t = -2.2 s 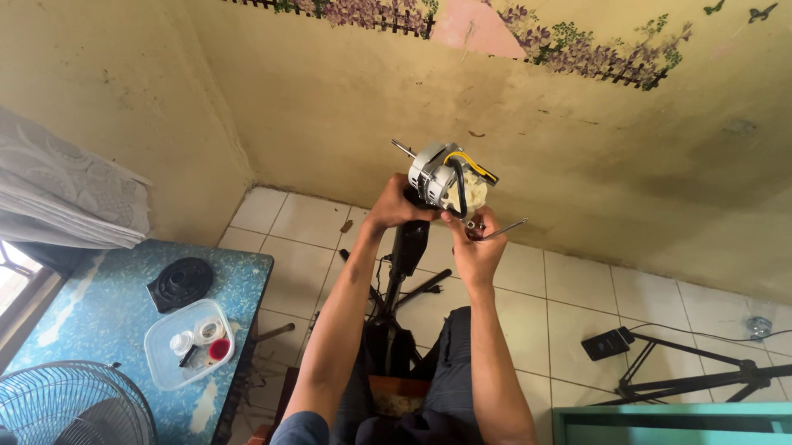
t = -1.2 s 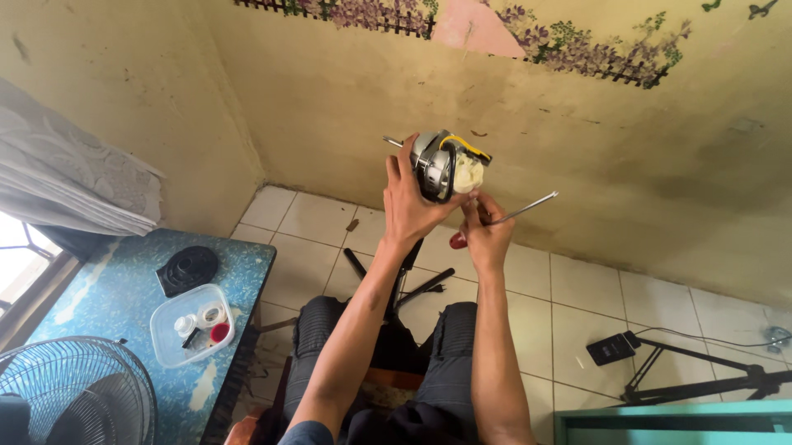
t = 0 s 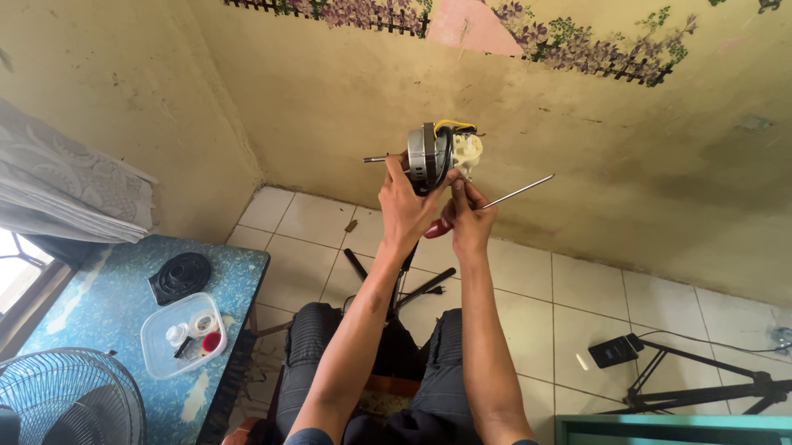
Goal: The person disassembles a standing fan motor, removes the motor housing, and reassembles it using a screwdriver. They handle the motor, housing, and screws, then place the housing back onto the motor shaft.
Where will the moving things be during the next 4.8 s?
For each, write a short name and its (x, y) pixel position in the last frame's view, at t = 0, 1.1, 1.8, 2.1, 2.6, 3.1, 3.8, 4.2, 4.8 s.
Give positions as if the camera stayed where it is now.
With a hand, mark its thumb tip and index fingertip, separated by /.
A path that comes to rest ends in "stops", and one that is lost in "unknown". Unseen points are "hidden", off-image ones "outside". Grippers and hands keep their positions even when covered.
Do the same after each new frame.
standing fan with exposed motor: (438, 155) (424, 172) (423, 175) (417, 174) (422, 169) (436, 176) (432, 169) (457, 148) (440, 166)
red-handled screwdriver: (485, 206) (466, 236) (440, 233) (443, 227) (444, 226) (473, 236) (471, 230) (496, 216) (480, 227)
left hand: (457, 172)/(412, 156) (403, 185)/(403, 150) (397, 177)/(401, 196) (394, 183)/(400, 185) (398, 179)/(393, 194) (411, 212)/(417, 178) (430, 202)/(424, 179) (445, 180)/(436, 161) (425, 194)/(412, 174)
right hand: (457, 182)/(447, 179) (414, 223)/(425, 214) (411, 211)/(412, 209) (420, 211)/(420, 205) (421, 205)/(420, 201) (448, 210)/(446, 211) (445, 204)/(441, 198) (467, 187)/(463, 181) (452, 202)/(446, 202)

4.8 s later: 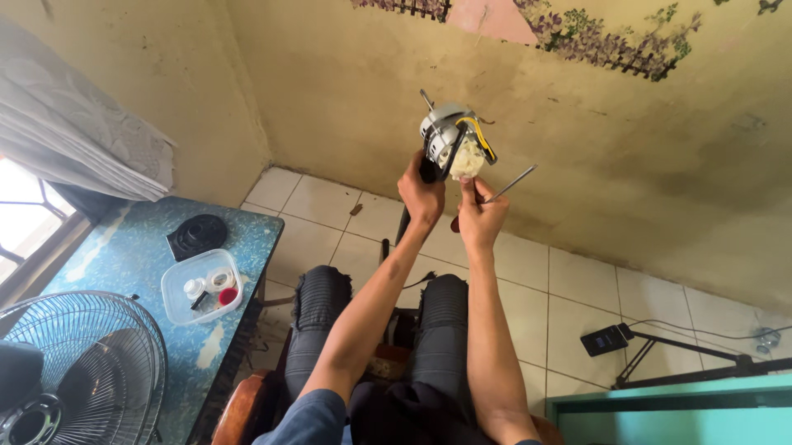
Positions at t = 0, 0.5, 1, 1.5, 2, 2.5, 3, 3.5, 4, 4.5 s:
standing fan with exposed motor: (454, 142) (451, 154) (464, 166) (467, 156) (464, 154) (464, 155) (460, 156) (462, 156) (458, 154) (455, 156)
red-handled screwdriver: (490, 200) (479, 212) (500, 224) (504, 214) (490, 208) (495, 214) (500, 235) (480, 225) (476, 215) (478, 216)
left hand: (437, 170)/(425, 150) (441, 187)/(422, 158) (452, 200)/(426, 143) (444, 159)/(440, 120) (440, 139)/(445, 128) (440, 152)/(438, 127) (434, 148)/(438, 130) (434, 156)/(438, 134) (422, 172)/(420, 170) (433, 193)/(434, 180)
right hand: (464, 175)/(458, 176) (455, 190)/(456, 187) (474, 202)/(467, 204) (475, 192)/(468, 201) (464, 188)/(461, 189) (464, 191)/(463, 190) (472, 202)/(474, 195) (454, 196)/(459, 190) (443, 198)/(446, 196) (446, 196)/(446, 191)

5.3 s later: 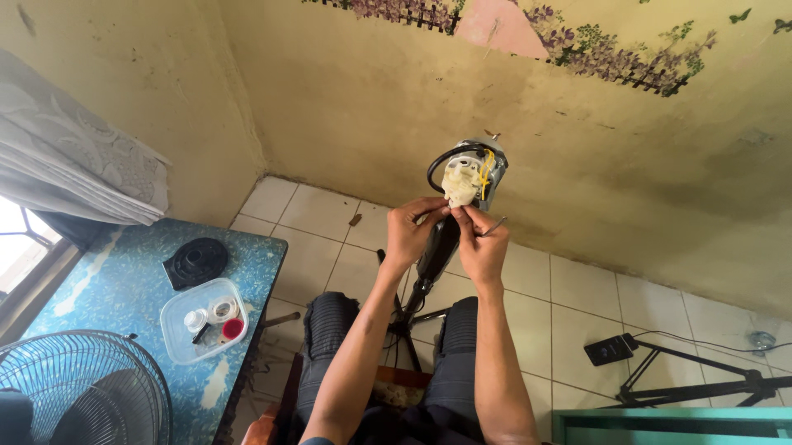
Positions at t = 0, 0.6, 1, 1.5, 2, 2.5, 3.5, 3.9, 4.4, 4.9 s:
red-handled screwdriver: (484, 234) (488, 250) (484, 253) (464, 248) (460, 244) (452, 248) (438, 258) stops
left hand: (445, 209)/(444, 199) (445, 208)/(444, 198) (443, 210)/(441, 199) (446, 257)/(446, 243) (442, 248)/(441, 238) (422, 215)/(426, 214) (434, 210)/(441, 209) (445, 211)/(450, 207) (448, 209)/(452, 202) (445, 205)/(447, 199)
right hand: (456, 208)/(455, 202) (460, 223)/(462, 211) (472, 234)/(462, 234) (468, 231)/(446, 225) (454, 233)/(443, 224) (444, 251)/(439, 246) (436, 256)/(427, 263) (438, 253)/(434, 259) (437, 252)/(433, 257) (430, 255)/(433, 253)

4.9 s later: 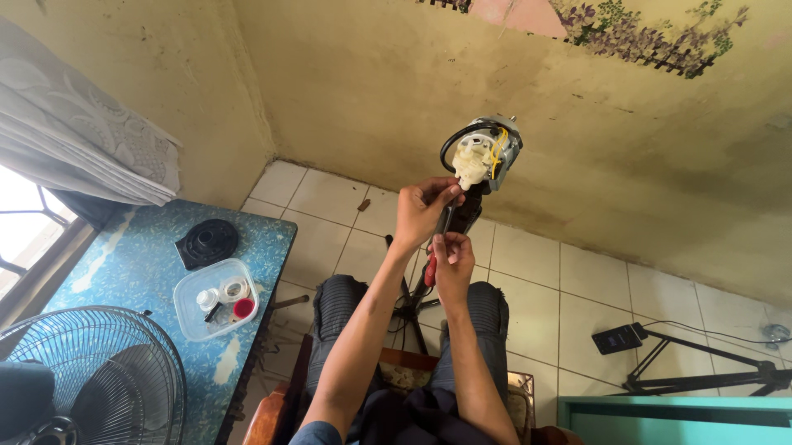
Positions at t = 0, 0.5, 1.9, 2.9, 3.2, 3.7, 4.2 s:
left hand: (454, 187)/(456, 182) (457, 194)/(454, 178) (454, 206)/(449, 197) stops
right hand: (438, 238)/(441, 237) (443, 237)/(442, 234) (434, 238)/(435, 238) (434, 244)/(432, 240) (425, 252)/(436, 253) (423, 249)/(426, 244) (427, 248)/(436, 245)

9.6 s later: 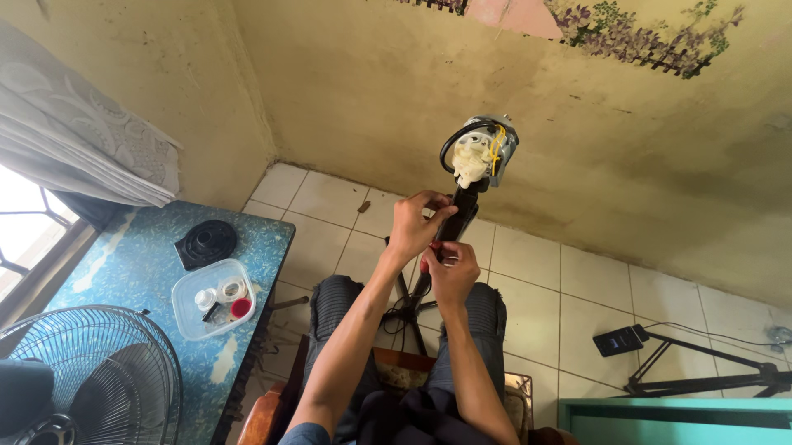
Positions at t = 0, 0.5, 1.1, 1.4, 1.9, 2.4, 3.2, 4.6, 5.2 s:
red-handled screwdriver: (437, 236) (439, 235) (442, 236) (445, 235) (441, 235) (445, 230) (438, 230) (437, 229) (521, 243)
left hand: (453, 209)/(445, 201) (460, 209)/(451, 202) (459, 204)/(450, 199) (452, 211)/(448, 199) (452, 209)/(446, 199) (450, 219)/(449, 211) (449, 219)/(444, 208) (448, 217)/(441, 209) (472, 152)/(435, 101)
right hand: (427, 248)/(441, 247) (432, 247)/(438, 239) (430, 248)/(437, 245) (433, 242)/(439, 240) (433, 247)/(440, 238) (437, 244)/(442, 242) (432, 244)/(435, 238) (431, 247)/(427, 239) (493, 255)/(493, 253)

